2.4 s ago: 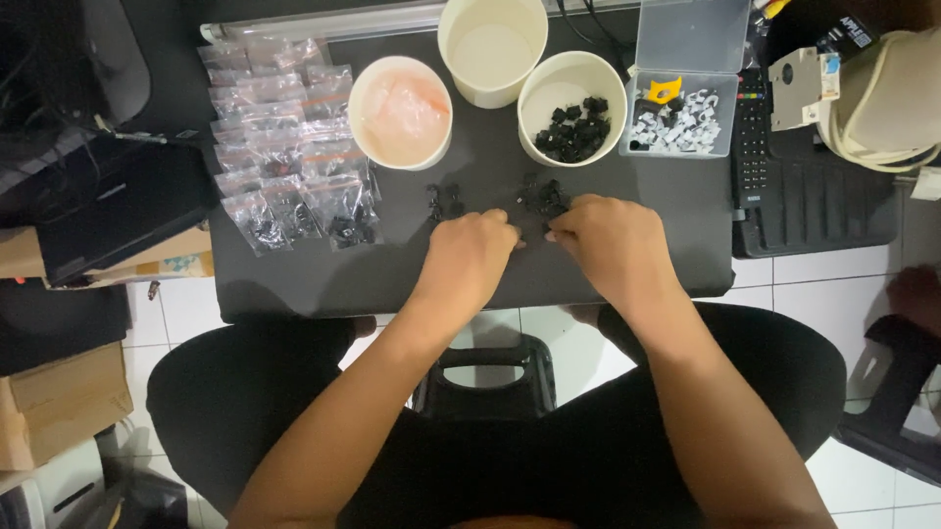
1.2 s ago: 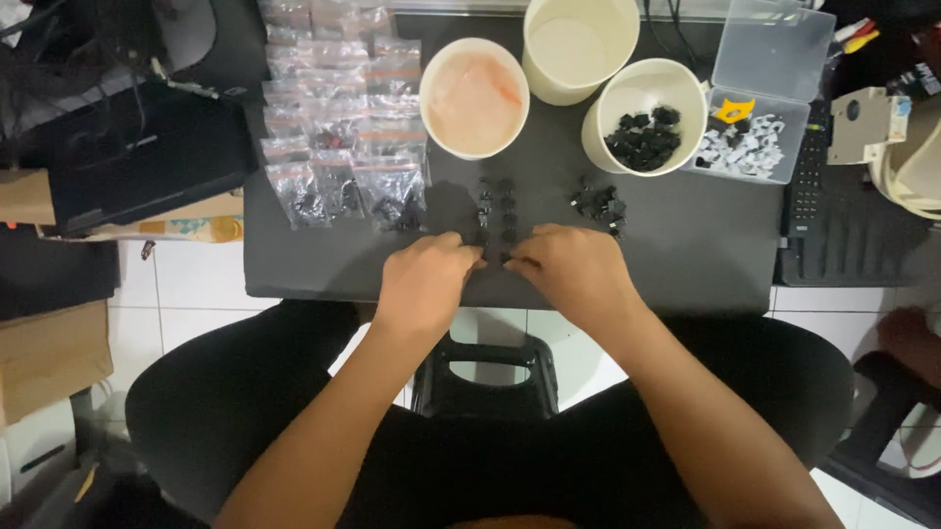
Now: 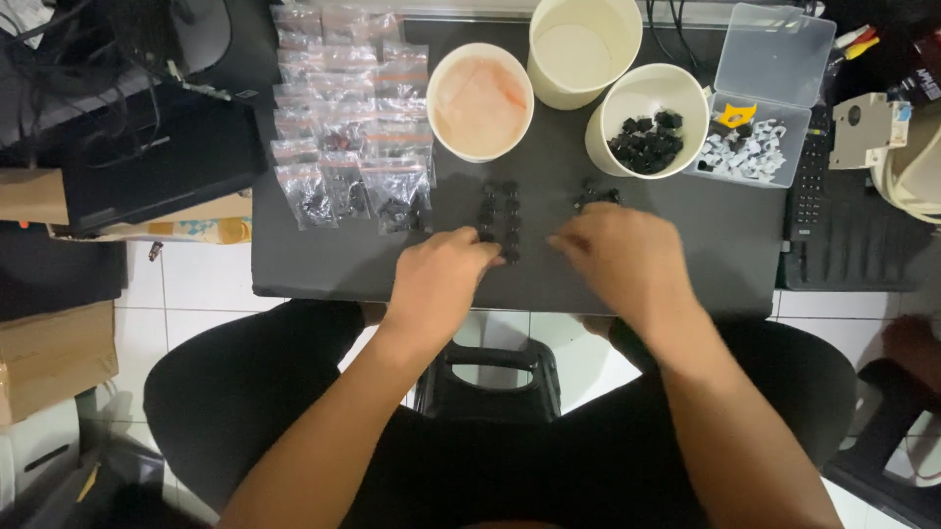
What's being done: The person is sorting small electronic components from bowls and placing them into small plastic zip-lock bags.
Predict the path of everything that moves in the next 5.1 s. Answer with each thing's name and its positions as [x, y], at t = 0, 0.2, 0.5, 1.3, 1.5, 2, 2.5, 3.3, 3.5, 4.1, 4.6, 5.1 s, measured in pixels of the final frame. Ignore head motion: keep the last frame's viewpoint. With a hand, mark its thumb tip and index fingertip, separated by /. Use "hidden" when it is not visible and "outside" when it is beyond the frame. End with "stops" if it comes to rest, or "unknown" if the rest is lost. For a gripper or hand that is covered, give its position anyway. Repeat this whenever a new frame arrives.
small black electronic component: hidden hidden hidden [569, 203] [549, 197] [531, 184] [524, 184] [530, 188] stops
small black electronic component: hidden hidden hidden [583, 207] [574, 206] [556, 186] stops
left hand: [497, 258]/[485, 274] [524, 241]/[516, 252] [558, 222]/[563, 227] [558, 202]/[565, 209] [548, 191]/[545, 204] [535, 188]/[534, 173] [516, 203]/[516, 182] [531, 195]/[527, 193] [532, 196]/[526, 188] [540, 196]/[531, 187] [590, 243]/[598, 241] [588, 232]/[598, 227]
right hand: [563, 239]/[562, 238] [596, 224]/[599, 217] [621, 217]/[618, 215] [605, 222]/[599, 215] [595, 218]/[592, 213] [585, 203]/[574, 198] [580, 210]/[569, 198] [576, 206]/[569, 200] [579, 205]/[569, 200] [588, 212]/[584, 208] [654, 229]/[653, 222] [654, 240]/[644, 237]

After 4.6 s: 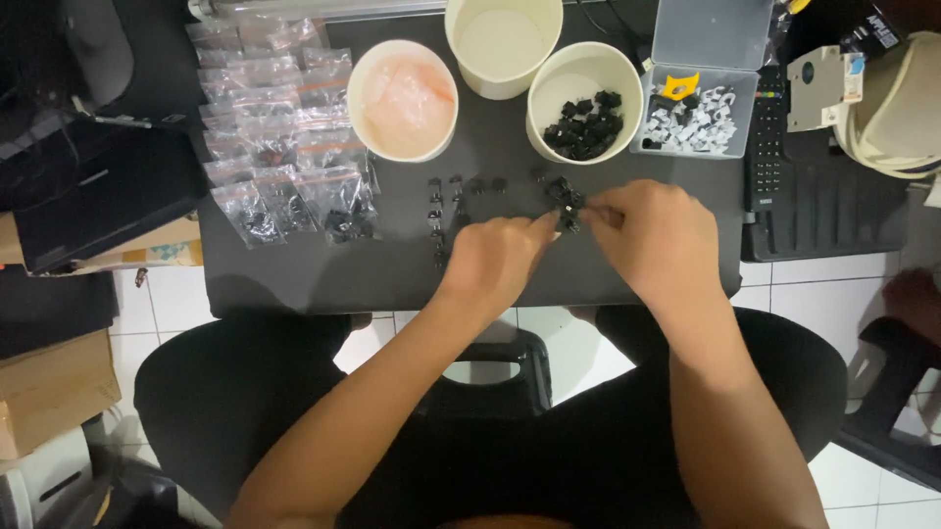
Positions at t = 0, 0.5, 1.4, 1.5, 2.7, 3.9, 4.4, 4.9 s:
small black electronic component: hidden hidden [536, 223] [534, 222] [493, 217] hidden hidden hidden
small black electronic component: hidden [574, 227] [562, 229] [564, 228] [521, 212] hidden hidden hidden
left hand: [535, 237]/[544, 234] [536, 225]/[546, 219] [540, 231]/[534, 217] [539, 234]/[533, 207] [479, 222]/[476, 244] [491, 215]/[487, 236] [544, 226]/[549, 225] [549, 229]/[565, 219]
right hand: [598, 217]/[598, 209] [601, 228]/[592, 225] [583, 233]/[573, 225] [585, 230]/[572, 223] [538, 221]/[536, 217] [562, 218]/[558, 222] [598, 220]/[598, 211] [601, 216]/[594, 203]

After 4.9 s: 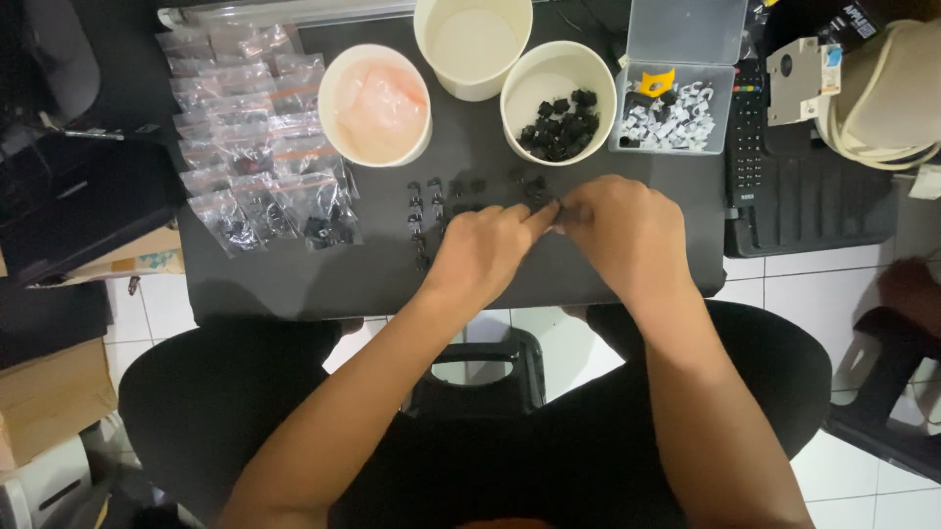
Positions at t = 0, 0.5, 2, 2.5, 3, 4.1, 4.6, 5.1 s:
small black electronic component: [553, 226] [531, 229] [482, 235] [463, 233] [458, 232] hidden hidden hidden
small black electronic component: [565, 215] [554, 210] [521, 224] [478, 228] [469, 229] hidden hidden hidden
left hand: [527, 230]/[543, 220] [518, 224]/[508, 231] [471, 242]/[472, 249] [450, 239]/[456, 244] [444, 235]/[447, 248] [484, 225]/[483, 228] [512, 209]/[530, 201] [513, 199]/[524, 199]
right hand: [579, 216]/[572, 203] [571, 215]/[573, 205] [534, 225]/[532, 219] [493, 226]/[493, 220] [484, 225]/[486, 220] [559, 207]/[560, 200] stops

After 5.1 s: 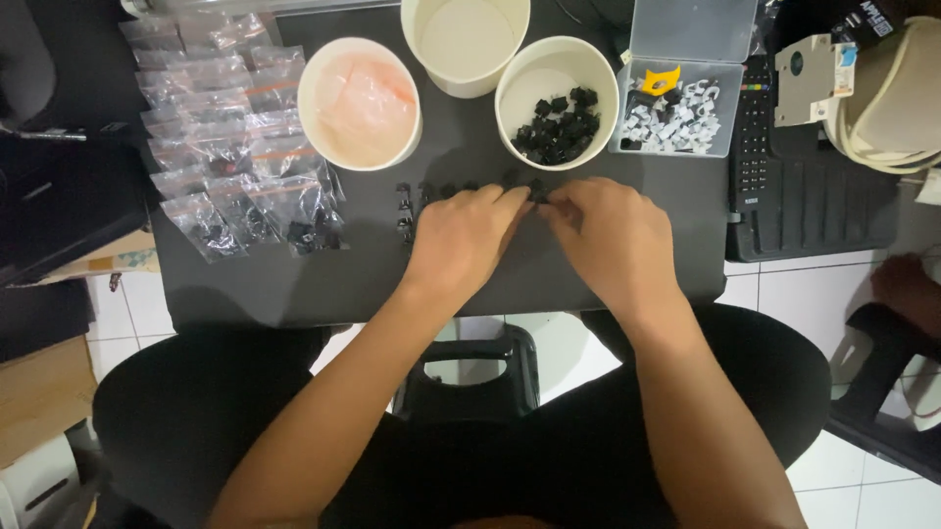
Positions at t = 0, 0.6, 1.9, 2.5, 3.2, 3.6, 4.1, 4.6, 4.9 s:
small black electronic component: [529, 203] [524, 209] [462, 264] [454, 256] [454, 253] [452, 254] hidden hidden hidden
small black electronic component: [540, 198] [538, 206] [475, 259] [468, 250] [466, 251] [469, 253] [469, 253] hidden hidden
small black electronic component: hidden hidden [532, 185] [532, 185] [532, 185] [532, 185] [532, 185] [537, 195] [527, 208]
left hand: [508, 206]/[520, 205] [509, 210]/[518, 217] [454, 268]/[448, 287] [444, 260]/[443, 271] [449, 259]/[448, 268] [424, 245]/[426, 244] [459, 212]/[462, 212] [495, 190]/[504, 198] [496, 192]/[502, 206]
right hand: [558, 212]/[557, 203] [563, 210]/[556, 202] [491, 255]/[491, 246] [489, 251]/[487, 244] [488, 251]/[486, 244] [502, 239]/[502, 232] [555, 201]/[563, 193] [553, 201]/[551, 197] [546, 215]/[548, 199]

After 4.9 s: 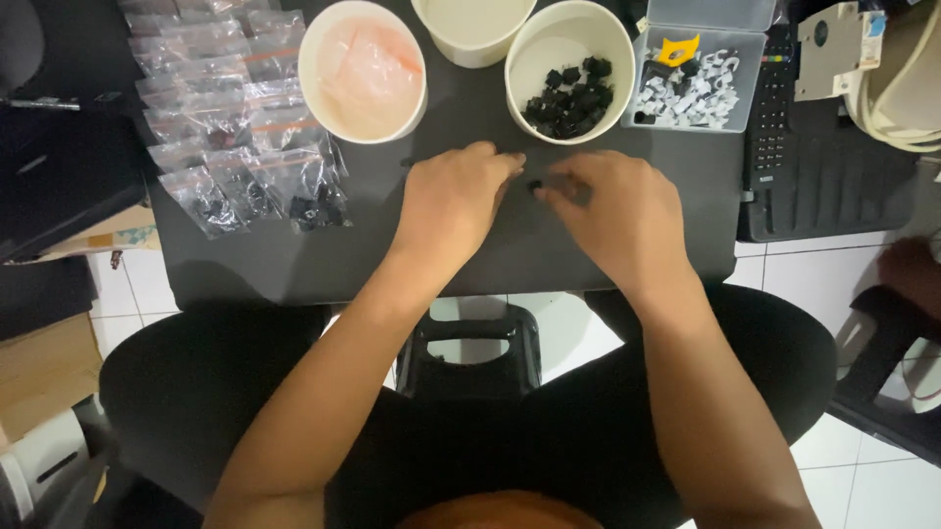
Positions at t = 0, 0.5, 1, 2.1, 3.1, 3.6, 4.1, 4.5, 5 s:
small black electronic component: [519, 166] [524, 184] [526, 231] [463, 252] stops
small black electronic component: [535, 185] [540, 190] [540, 226] [474, 252] [478, 241] stops
left hand: [503, 168]/[508, 183] [509, 186]/[506, 206] [503, 238]/[498, 254] [445, 262]/[448, 270] [436, 257]/[447, 257] [438, 257]/[448, 259] [437, 256]/[444, 261] [440, 245]/[449, 246] [437, 235]/[443, 238]
right hand: [554, 192]/[556, 176] [555, 198]/[555, 185] [556, 219]/[550, 212] [496, 249]/[494, 241] [498, 236]/[494, 230] [495, 242]/[491, 236] [498, 238]/[494, 232] [492, 224]/[496, 214] [485, 221]/[487, 210]

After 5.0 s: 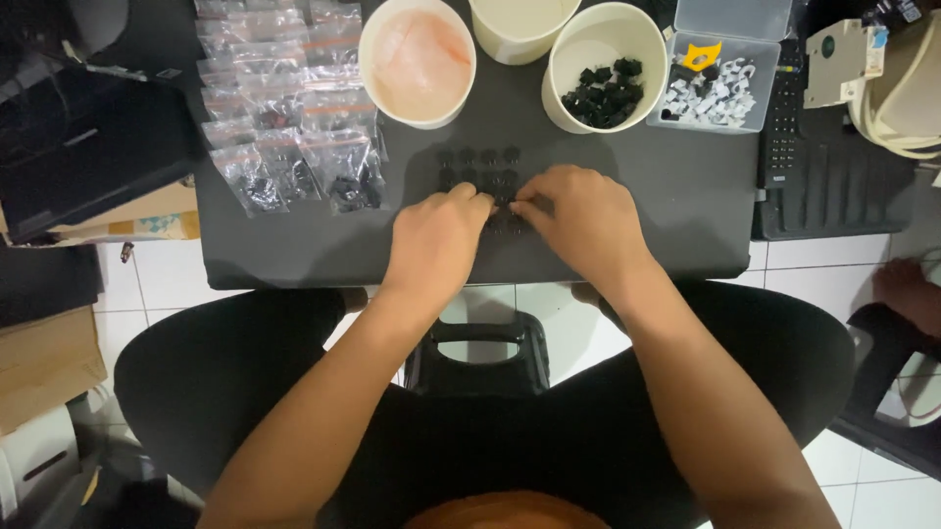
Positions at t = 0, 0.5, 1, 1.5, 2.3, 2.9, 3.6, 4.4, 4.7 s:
left hand: [474, 216]/[479, 220] [474, 221]/[482, 220] [477, 209]/[479, 213] [477, 205]/[477, 210] [480, 201]/[474, 217] [484, 181]/[475, 208] [490, 169]/[481, 200] [491, 169]/[484, 198] [488, 161]/[482, 181]
right hand: [523, 203]/[523, 194] [528, 203]/[528, 198] [528, 190]/[530, 183] [525, 187]/[524, 182] [528, 170]/[528, 168] [529, 168]/[534, 170] [526, 167]/[533, 168] [526, 168]/[532, 169] [525, 160]/[529, 159]

